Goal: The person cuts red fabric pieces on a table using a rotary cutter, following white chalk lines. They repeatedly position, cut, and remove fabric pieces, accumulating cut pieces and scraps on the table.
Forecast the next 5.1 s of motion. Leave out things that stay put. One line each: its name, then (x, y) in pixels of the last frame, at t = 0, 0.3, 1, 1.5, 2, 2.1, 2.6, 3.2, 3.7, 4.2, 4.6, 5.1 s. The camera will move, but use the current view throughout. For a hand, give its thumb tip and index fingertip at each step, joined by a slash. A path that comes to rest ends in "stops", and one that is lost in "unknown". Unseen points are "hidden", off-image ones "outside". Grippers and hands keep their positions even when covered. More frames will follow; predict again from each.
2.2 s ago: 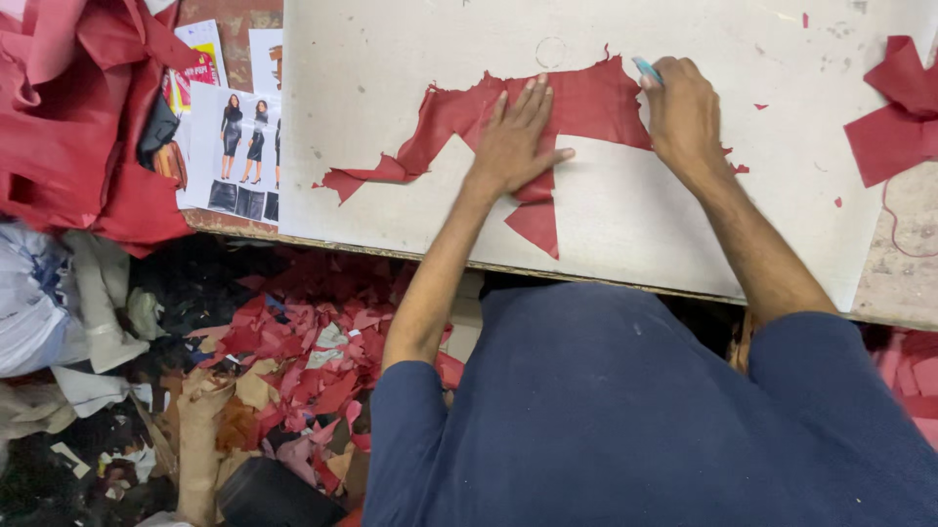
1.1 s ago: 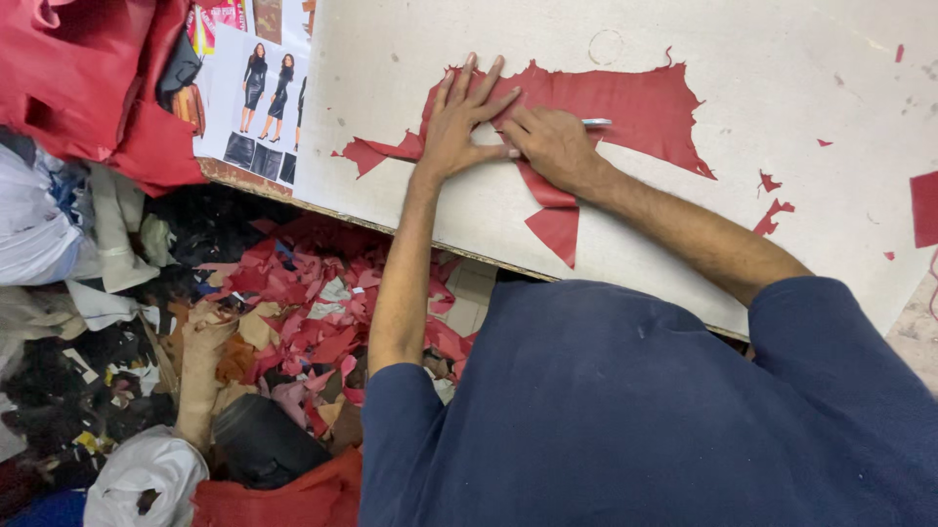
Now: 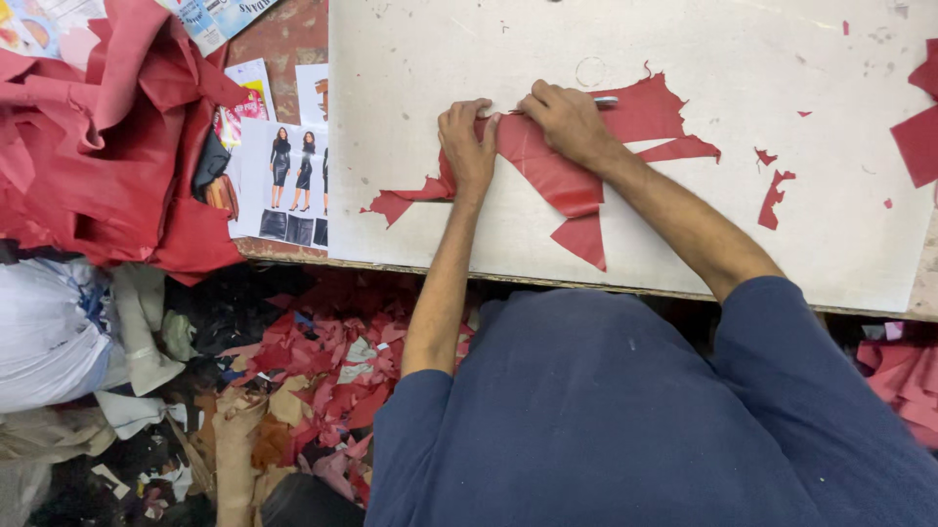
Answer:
teal-handled cutter: (598, 100) (593, 84) (671, 95) (633, 182) (656, 147) (661, 140) (683, 106) outside stops
jagged red fabric remnant: (554, 164) (550, 149) (557, 153) (522, 159) (530, 153) (542, 153) (597, 178) (606, 138) hidden hidden hidden hidden
rectangular red fabric strip: hidden hidden (576, 126) (576, 126) (576, 126) (576, 126) (637, 118) outside hidden hidden hidden hidden
wide red fabric piece with chalk arc: hidden hidden hidden hidden hidden hidden outside outside outside outside outside (625, 24)
left hand: (498, 115)/(489, 101) (489, 103)/(480, 80) (487, 116)/(479, 95) (454, 118)/(450, 102) (460, 114)/(455, 95) (467, 112)/(462, 94) (519, 110)/(514, 113) (671, 92)/(664, 90) (501, 367)/(491, 353) (407, 305)/(390, 301) (291, 230)/(287, 219) (372, 84)/(374, 66)
right hand: (534, 113)/(526, 108) (530, 103)/(521, 94) (664, 102)/(669, 95) (601, 187)/(608, 179) (496, 184)/(493, 172) (513, 213)/(513, 205) (701, 123)/(713, 114) (935, 110)/outside (716, 198)/(715, 139) (570, 231)/(534, 201) outside (715, 59)/(755, 9)

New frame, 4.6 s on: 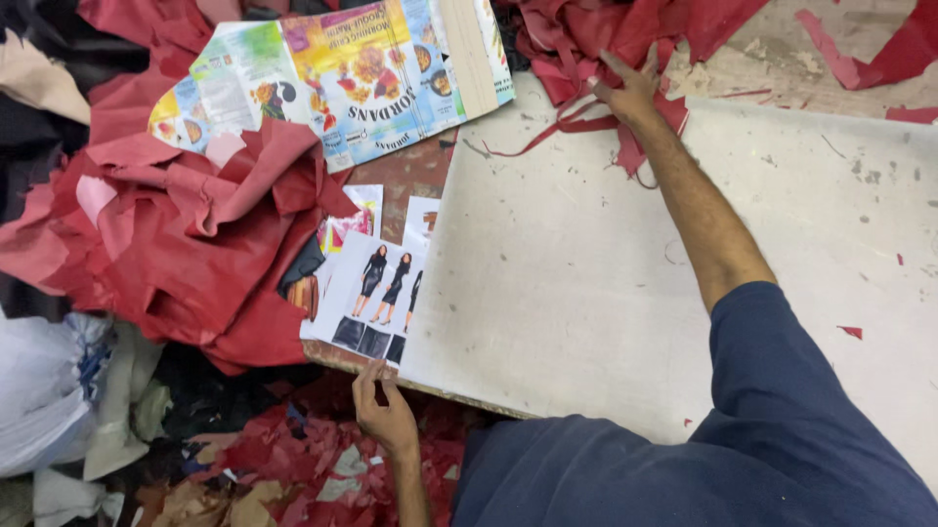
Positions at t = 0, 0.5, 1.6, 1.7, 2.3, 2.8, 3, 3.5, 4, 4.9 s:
wide red fabric piece with chalk arc: (630, 95) (697, 236) (784, 371) (808, 390) (803, 386) (822, 402) (891, 286) (691, 328) (706, 364) (687, 361)
left hand: (384, 371)/(382, 360) (499, 257)/(507, 246) (728, 363)/(732, 327) (701, 377)/(696, 341) (685, 410)/(666, 409) (728, 400)/(723, 390) (704, 265)/(703, 252) (558, 358)/(548, 350) (666, 368)/(631, 338) (556, 356)/(539, 322)
right hand: (579, 75)/(601, 30) (828, 314)/(867, 288) outside outside outside outside outside (795, 454)/(805, 419) (799, 486)/(825, 445) outside

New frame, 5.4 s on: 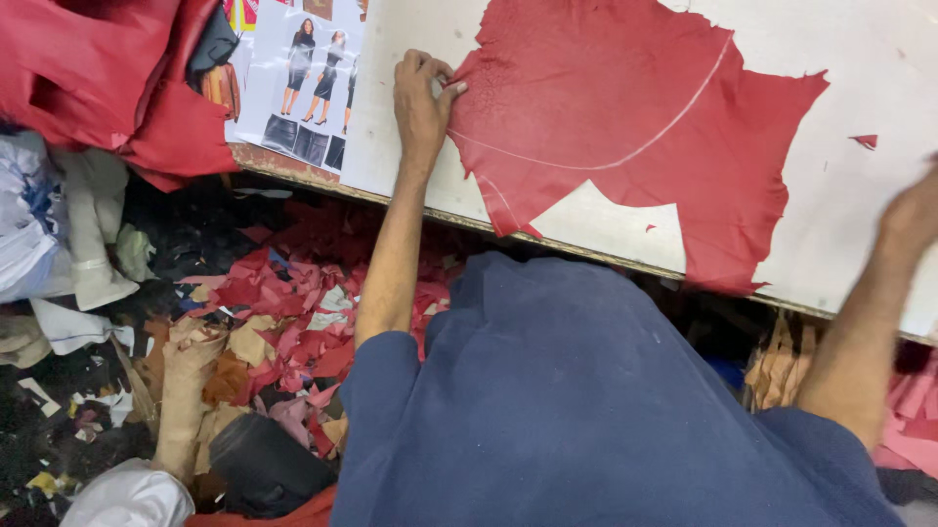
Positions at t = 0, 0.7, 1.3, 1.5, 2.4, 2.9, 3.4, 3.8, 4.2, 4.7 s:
teal-handled cutter: hidden (521, 141) (723, 116) (744, 116) (833, 117) (767, 69) (750, 5) (792, 143) (661, 100) (648, 55)
wide red fabric piece with chalk arc: (638, 124) (634, 116) (625, 117) (649, 140) (689, 184) (716, 159) (750, 93) (780, 60) (764, 58) (764, 58)
left hand: (465, 86)/(449, 72) (454, 80)/(440, 75) (450, 56)/(440, 58) (445, 48)/(435, 52) (439, 155)/(429, 138) (559, 144)/(543, 148) (536, 99)/(527, 58) (719, 199)/(737, 124) outside unknown

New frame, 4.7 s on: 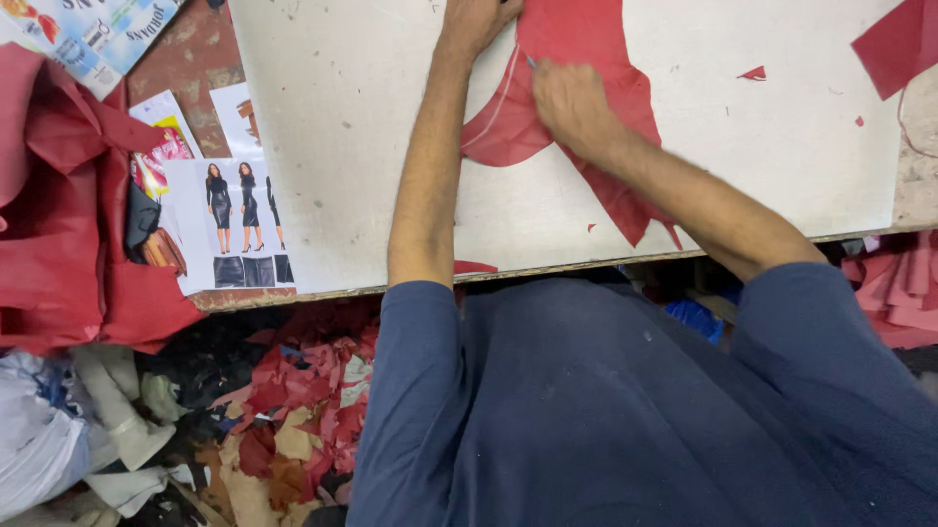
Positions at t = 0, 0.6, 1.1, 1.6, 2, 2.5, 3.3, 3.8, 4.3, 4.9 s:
teal-handled cutter: (532, 63) (698, 168) (811, 149) (582, 19) (680, 225) outside outside outside (674, 21) (773, 87)
narrow red fabric panel: hidden hidden hidden hidden hidden hidden (618, 52) (614, 53) (612, 55) (756, 95)
small red fabric offcut: hidden hidden (651, 205) (651, 205) (663, 235) (674, 224) stops
right hand: (553, 95)/(551, 84) (641, 202)/(647, 199) (732, 132)/(740, 139) (596, 52)/(597, 44) (693, 230)/(699, 232) (563, 14)/(562, 6) outside outside (740, 42)/(742, 47) (755, 138)/(773, 77)

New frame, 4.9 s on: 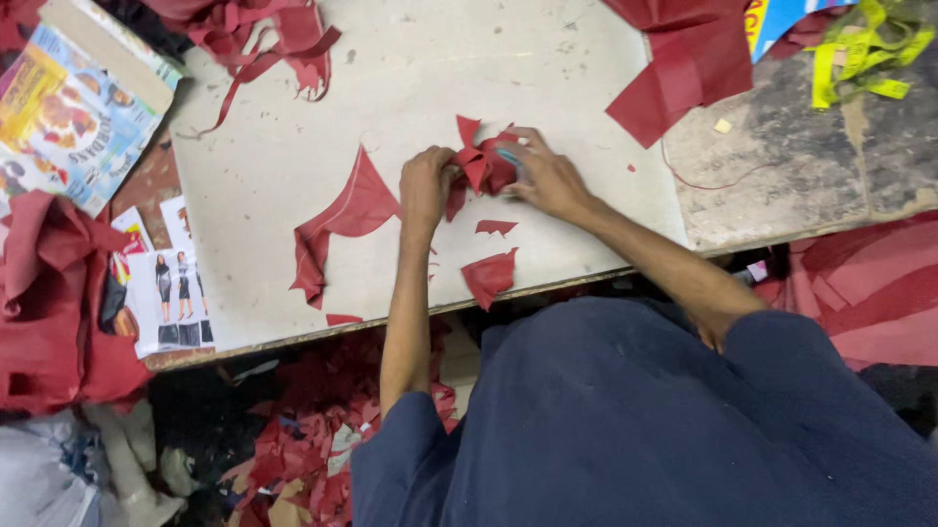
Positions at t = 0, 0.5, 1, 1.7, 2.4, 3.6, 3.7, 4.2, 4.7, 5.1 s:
teal-handled cutter: (507, 155) (587, 208) (744, 298) (506, 233) (233, 57) (242, 258) (213, 176) (194, 117) (223, 161) (221, 98)
wide red fabric piece with chalk arc: (344, 212) (344, 212) (344, 212) (411, 295) hidden hidden hidden hidden hidden hidden
narrow red fabric panel: (481, 164) (598, 188) (608, 94) outside hidden hidden hidden hidden hidden hidden
small red fabric offcut: (490, 277) (490, 277) (495, 272) (502, 265) (238, 73) hidden hidden hidden hidden hidden
long ragged red fabric piece: hidden hidden hidden hidden (164, 40) (164, 40) (198, 171) (204, 227) (200, 249) (157, 257)
left hand: (452, 166)/(455, 155) (599, 172)/(573, 180) unknown
right hand: (510, 195)/(504, 148) (572, 220)/(568, 218) (736, 310)/(741, 315) (513, 249)/(515, 227) (233, 76)/(220, 62) (252, 250)/(228, 254) (225, 186)/(202, 186) (203, 121)/(170, 107) (227, 159)/(215, 144) (218, 112)/(219, 100)

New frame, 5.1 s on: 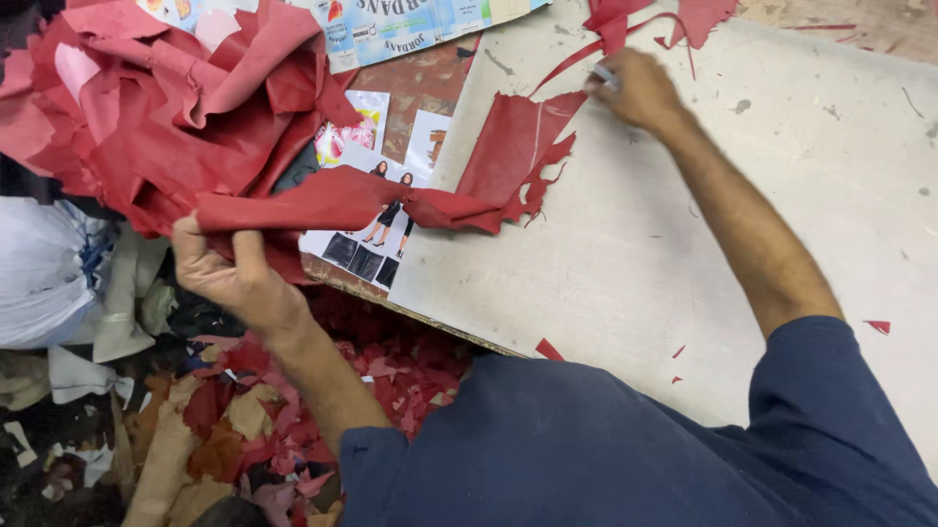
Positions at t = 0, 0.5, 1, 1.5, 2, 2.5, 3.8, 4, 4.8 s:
teal-handled cutter: (605, 76) (725, 15) (924, 393) (862, 478) outside (899, 481) (818, 445) (894, 453) (842, 430)
long ragged red fabric piece: (432, 202) (419, 73) (667, 283) (701, 358) (756, 329) (746, 372) (759, 389) stops
left hand: (243, 213)/(230, 222) (131, 153)/(113, 164) (431, 237)/(439, 228) (703, 428)/(711, 373) (649, 324)/(685, 311) (690, 407)/(711, 390) (698, 428)/(693, 389) (694, 428)/(694, 390) (684, 430)/(691, 389)
right hand: (590, 88)/(598, 74) (693, 27)/(700, 30) (871, 380)/(893, 394) (831, 445)/(822, 439) outside (872, 468)/(880, 474) (841, 458)/(821, 438) (811, 467)/(783, 449) (771, 462)/(756, 446)

